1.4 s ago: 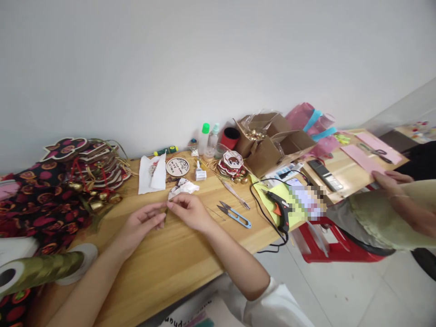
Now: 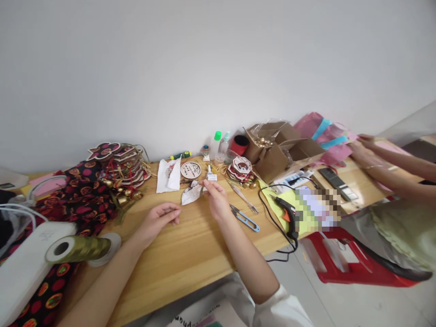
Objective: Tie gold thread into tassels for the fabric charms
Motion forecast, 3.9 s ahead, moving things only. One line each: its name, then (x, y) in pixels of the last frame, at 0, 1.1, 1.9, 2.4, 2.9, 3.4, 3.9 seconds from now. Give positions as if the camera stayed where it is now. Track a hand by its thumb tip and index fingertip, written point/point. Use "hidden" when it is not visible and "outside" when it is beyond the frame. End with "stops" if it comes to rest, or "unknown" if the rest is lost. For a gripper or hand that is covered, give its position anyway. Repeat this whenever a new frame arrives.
gold thread tassel: (202, 192) hidden hidden (176, 217) (198, 220) stops
left hand: (183, 212)/(180, 211) (175, 200)/(178, 201) (174, 205)/(171, 211) (172, 206)/(176, 204) (172, 204)/(177, 199) (170, 202)/(175, 197) (175, 202)/(180, 202)
right hand: (203, 178)/(200, 176) (169, 214)/(171, 207) (174, 214)/(175, 215) (182, 220)/(176, 222) (201, 221)/(200, 218) (196, 222)/(198, 214) (199, 222)/(197, 214)

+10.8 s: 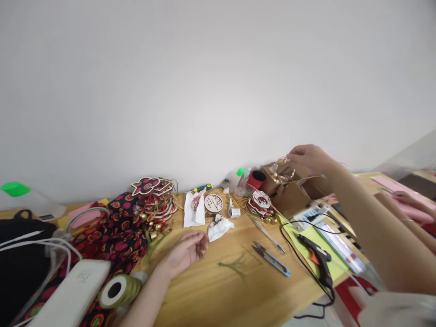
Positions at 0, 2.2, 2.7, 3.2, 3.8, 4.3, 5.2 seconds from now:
gold bell with red loop: (283, 162) (193, 234) (189, 234) (200, 238) (198, 233) (196, 235) (199, 234)
left hand: (202, 235)/(205, 239) (193, 222)/(201, 222) (191, 220)/(200, 228) (196, 227)/(203, 226) (192, 225)/(196, 225) stops

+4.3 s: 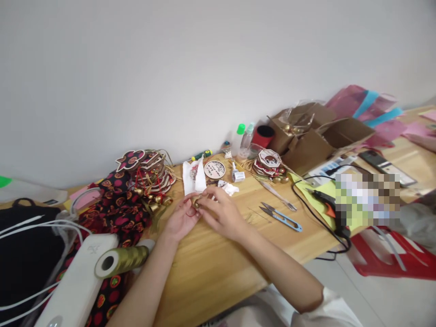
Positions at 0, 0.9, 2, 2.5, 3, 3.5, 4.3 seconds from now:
gold thread tassel: hidden hidden (229, 229) (228, 227) (194, 214) (209, 207) (246, 224)
gold bell with red loop: (196, 203) (200, 201) (200, 201) (200, 199) (205, 212) (212, 227) (218, 235)
left hand: (190, 194)/(196, 194) (192, 193)/(198, 192) (192, 191)/(198, 192) (193, 192)/(201, 191) (201, 198)/(209, 199) (221, 226)/(219, 228) (215, 214)/(222, 214)
right hand: (201, 209)/(194, 204) (201, 209)/(198, 208) (234, 228)/(231, 230) (237, 227)/(234, 232) (208, 209)/(214, 213) (222, 198)/(235, 208) (253, 216)/(258, 218)

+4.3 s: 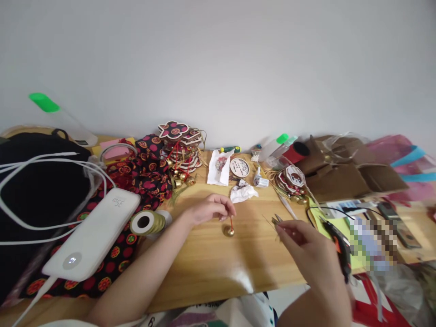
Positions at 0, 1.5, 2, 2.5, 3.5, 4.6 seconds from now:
gold thread tassel: (280, 233) (261, 233) stops
gold bell with red loop: (230, 231) (229, 229) (229, 229) (229, 229) (229, 229) (219, 230)
folded white tissue: (219, 168) (217, 169) (216, 158) (227, 159) (251, 163) (293, 155)
right hand: (276, 226)/(276, 229) (220, 164)/(227, 162) (207, 168)/(213, 161) unknown

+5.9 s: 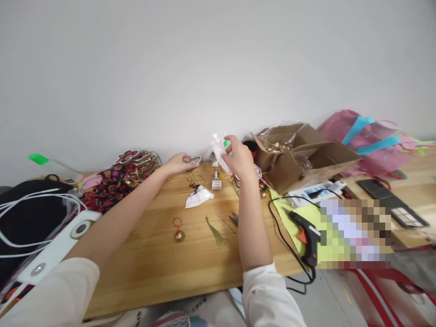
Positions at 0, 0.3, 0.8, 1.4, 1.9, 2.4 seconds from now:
round charm with lettering: (195, 161) (193, 154) (203, 173) stops
left hand: (195, 162)/(193, 160) (194, 158)/(192, 155) (198, 169)/(197, 165) (193, 174)/(192, 170) (189, 173)/(188, 169) (182, 167)/(181, 163)

